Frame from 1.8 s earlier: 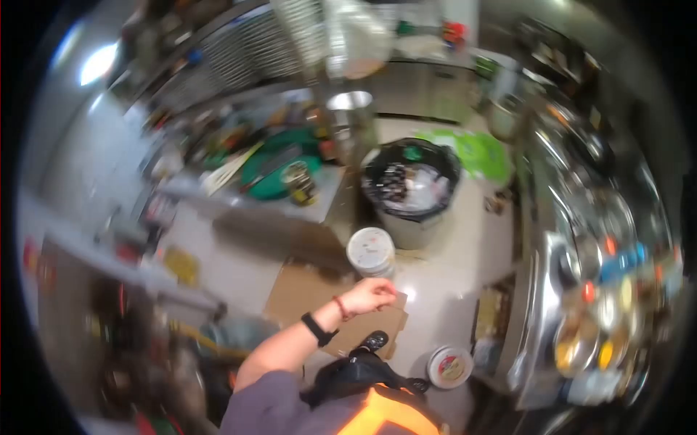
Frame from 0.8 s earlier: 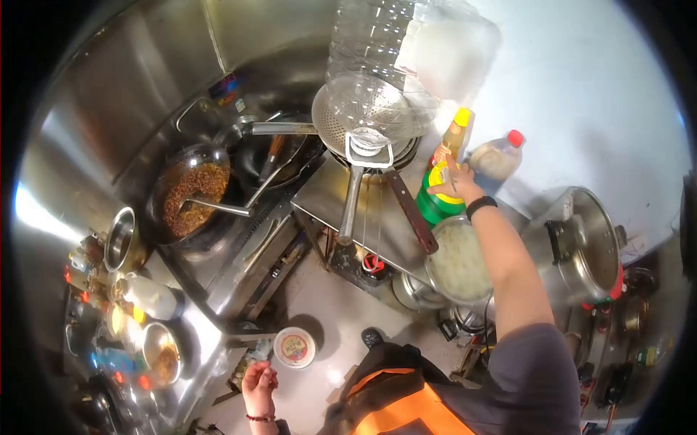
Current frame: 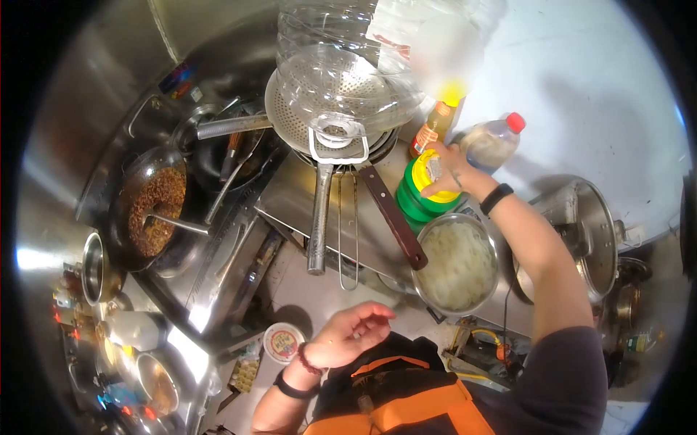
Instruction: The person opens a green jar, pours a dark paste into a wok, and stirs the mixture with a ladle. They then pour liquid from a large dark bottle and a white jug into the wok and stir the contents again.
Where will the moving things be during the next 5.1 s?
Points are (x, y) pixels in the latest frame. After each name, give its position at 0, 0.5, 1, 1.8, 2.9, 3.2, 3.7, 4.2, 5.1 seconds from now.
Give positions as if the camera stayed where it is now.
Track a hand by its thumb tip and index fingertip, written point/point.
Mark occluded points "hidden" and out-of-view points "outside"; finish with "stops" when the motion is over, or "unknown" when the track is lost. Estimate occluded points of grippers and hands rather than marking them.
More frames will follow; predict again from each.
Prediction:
green plastic jar: (423, 197) (436, 179) (385, 316) (171, 434) (127, 317) (120, 293) (143, 280) (133, 286) (111, 251)
yellow jar lid with handle: (437, 176) (458, 156) (414, 394) outside (90, 300) (92, 261) (64, 220) (121, 286) (125, 246)
left hand: (383, 331)/(390, 315) (386, 320)/(392, 306) (282, 297)/(390, 248) outside/(143, 400) (109, 342)/(119, 296) (97, 312)/(109, 269) (116, 311)/(123, 281) (116, 307)/(123, 284) (94, 250)/(99, 248)
right hand: (431, 194)/(432, 147) (454, 138)/(455, 135) (467, 398)/(470, 353) unknown

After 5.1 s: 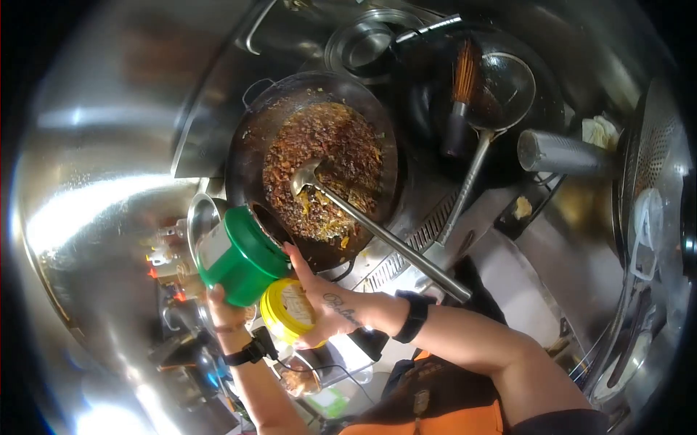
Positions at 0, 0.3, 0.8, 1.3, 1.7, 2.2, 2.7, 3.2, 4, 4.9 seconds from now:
green plastic jar: (242, 257) (221, 252) (224, 248) (223, 243) (219, 244) (213, 247) (212, 252) (214, 249) (252, 266) (315, 320)
yellow jar lid with handle: (290, 311) (275, 309) (273, 310) (276, 309) (273, 310) (270, 313) (269, 315) (273, 312) (273, 329) (266, 336)
left hand: (214, 287)/(218, 259) (199, 277)/(200, 248) (207, 263)/(203, 231) (207, 251)/(204, 221) (202, 256)/(198, 225) (195, 261)/(192, 229) (193, 275)/(190, 243) (196, 264)/(194, 234) (232, 320)/(243, 280) (261, 346)/(284, 305)
right hand: (300, 342)/(296, 244) (292, 340)/(289, 242) (292, 340)/(293, 246) (299, 338)/(297, 243) (296, 341)/(297, 242) (294, 347)/(291, 245) (292, 350)/(286, 249) (298, 345)/(292, 246) (275, 394)/(219, 321) (298, 370)/(217, 375)

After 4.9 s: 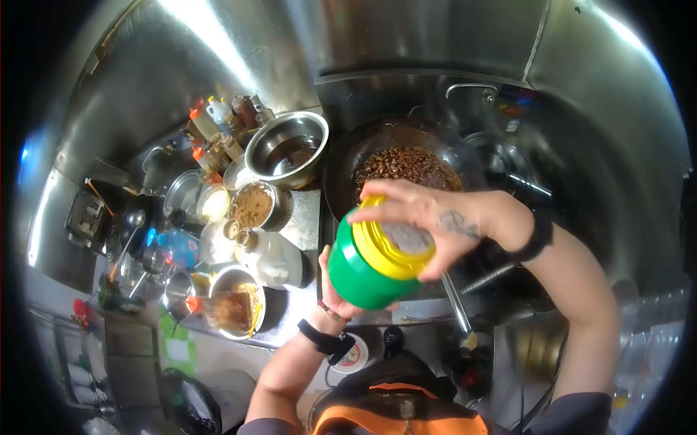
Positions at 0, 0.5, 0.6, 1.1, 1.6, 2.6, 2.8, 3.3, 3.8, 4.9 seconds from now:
green plastic jar: (365, 269) (374, 382) (369, 408) outside outside outside outside outside outside outside
yellow jar lid with handle: (394, 236) (404, 429) outside outside outside hidden hidden hidden outside outside
long steel ladle: (450, 291) (450, 291) (450, 291) (450, 291) (450, 291) (450, 291) (450, 291) (450, 291) (450, 291) (387, 289)
left hand: (330, 245)/(380, 236) (313, 374)/(380, 366) (315, 404)/(377, 401) outside outside outside outside outside outside (265, 403)/(277, 399)
right hand: (425, 269)/(356, 219) outside/(389, 420) outside outside outside unknown

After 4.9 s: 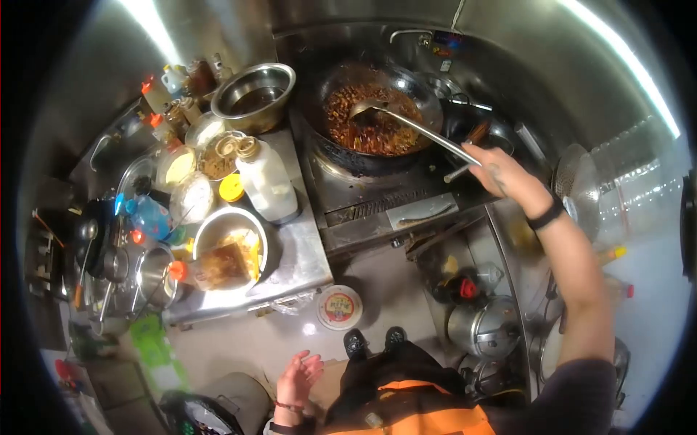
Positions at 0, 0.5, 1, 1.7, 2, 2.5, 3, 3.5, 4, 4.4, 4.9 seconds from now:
long steel ladle: (419, 128) (398, 134) (410, 106) (408, 144) (396, 108) (425, 135) (403, 119) (387, 124) (396, 144) (410, 170) (410, 170)
left hand: (297, 361)/(306, 354) (260, 362)/(269, 355) (274, 369)/(282, 365) (268, 359)/(275, 355) (271, 375)/(278, 370) (269, 347)/(277, 342) (277, 358)/(285, 354) (278, 377)/(285, 372) (280, 362)/(288, 357) (346, 347)/(347, 348) (349, 362)/(353, 364)
right hand: (474, 171)/(470, 156) (434, 169)/(436, 166) (427, 125)/(425, 127) (453, 183)/(451, 170) (436, 140)/(434, 124) (476, 176)/(468, 168) (432, 141)/(433, 140) (401, 140)/(402, 145) (420, 187)/(420, 165) (440, 302)/(448, 294) (448, 298)/(449, 298)

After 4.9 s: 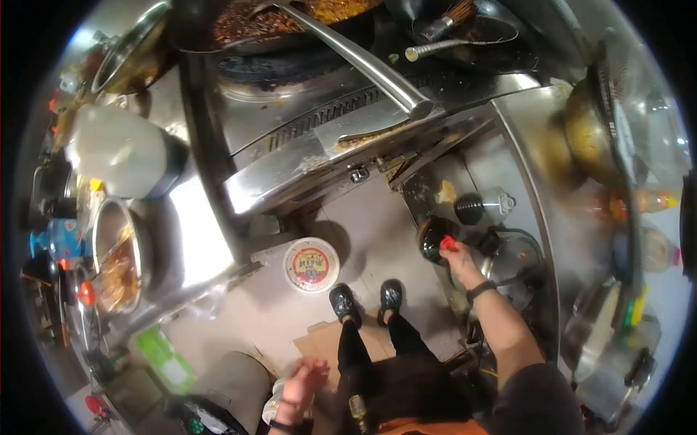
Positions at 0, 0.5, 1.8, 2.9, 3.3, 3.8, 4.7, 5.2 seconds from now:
large dark sauce bottle with red cap: (438, 239) (265, 400) (131, 83) (113, 101) (127, 80) (108, 86) (411, 283) (446, 219)
left hand: (309, 363)/(316, 362) (259, 339)/(299, 324) (47, 220)/(103, 156) unknown

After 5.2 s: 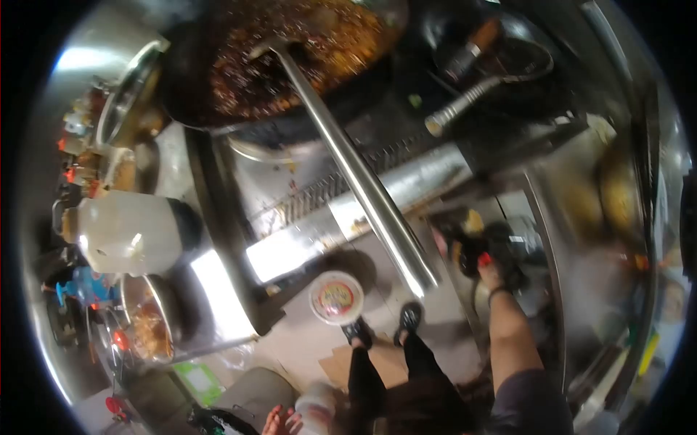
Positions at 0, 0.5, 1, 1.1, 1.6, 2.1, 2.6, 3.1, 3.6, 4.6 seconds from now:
long steel ladle: (340, 147) (340, 147) (300, 57) (306, 87) (315, 42) (292, 47) (313, 51) (365, 10) (399, 12) outside
left hand: (275, 417)/(279, 407) (252, 404)/(260, 391) (199, 400)/(206, 387) (203, 401)/(211, 391) (213, 418)/(219, 408) (215, 417)/(219, 411) (210, 418)/(214, 414) (212, 431)/(216, 430) (200, 404)/(205, 400) (197, 422)/(201, 419)
right hand: (478, 259)/(481, 260) (484, 247)/(477, 245) (427, 416)/(396, 100) outside/(415, 338) (335, 94)/(341, 60) (416, 56)/(356, 2) (388, 115)/(379, 57) (433, 41)/(410, 13) unknown

